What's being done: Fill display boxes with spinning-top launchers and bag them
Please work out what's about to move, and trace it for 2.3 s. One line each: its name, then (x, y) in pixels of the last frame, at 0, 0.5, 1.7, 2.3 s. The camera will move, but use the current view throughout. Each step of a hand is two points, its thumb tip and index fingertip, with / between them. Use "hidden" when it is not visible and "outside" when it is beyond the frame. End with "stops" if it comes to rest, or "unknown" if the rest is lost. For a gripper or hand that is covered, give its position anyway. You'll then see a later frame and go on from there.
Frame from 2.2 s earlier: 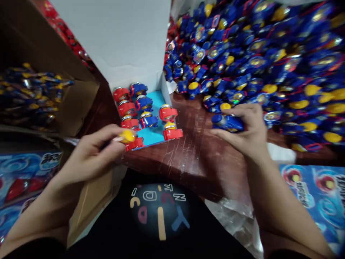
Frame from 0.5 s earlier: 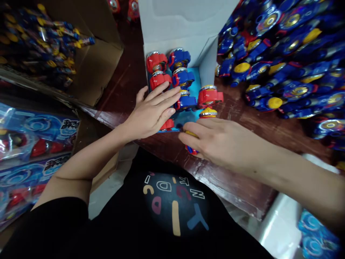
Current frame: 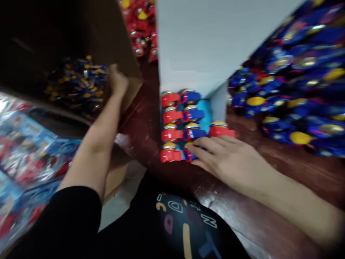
blue spinning-top launcher: (191, 152) (177, 158) hidden hidden
blue spinning-top launcher: hidden (280, 120) (312, 178) outside
candy tube with yellow cap: hidden hidden (228, 157) (233, 162)
right hand: (195, 161)/(191, 152) (262, 126)/(277, 114) (267, 166)/(307, 166) (303, 170)/(342, 179)

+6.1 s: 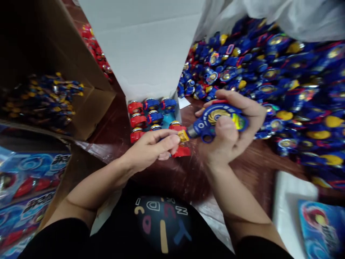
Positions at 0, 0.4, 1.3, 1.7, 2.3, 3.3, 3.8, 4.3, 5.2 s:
blue spinning-top launcher: hidden (218, 122) (209, 129) (209, 147) (198, 117) (183, 123) (183, 123) hidden hidden
candy tube with yellow cap: (178, 137) (181, 134) (172, 138) (166, 146) (173, 116) hidden hidden hidden hidden
blue printed display box: (155, 121) (155, 121) (155, 121) (155, 121) (155, 121) (164, 133) (169, 139) (172, 149) (172, 139)
left hand: (186, 136)/(182, 144) (190, 140)/(190, 128) (182, 139)/(173, 148) (175, 132)/(157, 155) (182, 139)/(179, 134) unknown

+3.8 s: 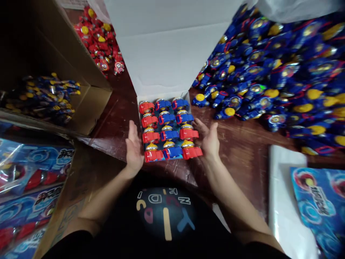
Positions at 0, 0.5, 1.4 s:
blue printed display box: (167, 126) (171, 132) (170, 125)
left hand: (121, 139)/(131, 121) (150, 122)/(137, 118) (144, 139)/(135, 137)
right hand: (222, 122)/(195, 120) (217, 131)/(210, 116) (200, 144)/(204, 134)

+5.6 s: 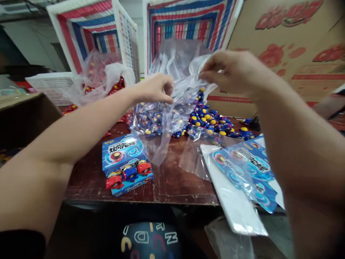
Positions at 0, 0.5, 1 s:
clear plastic bag: (167, 115) (154, 183) outside

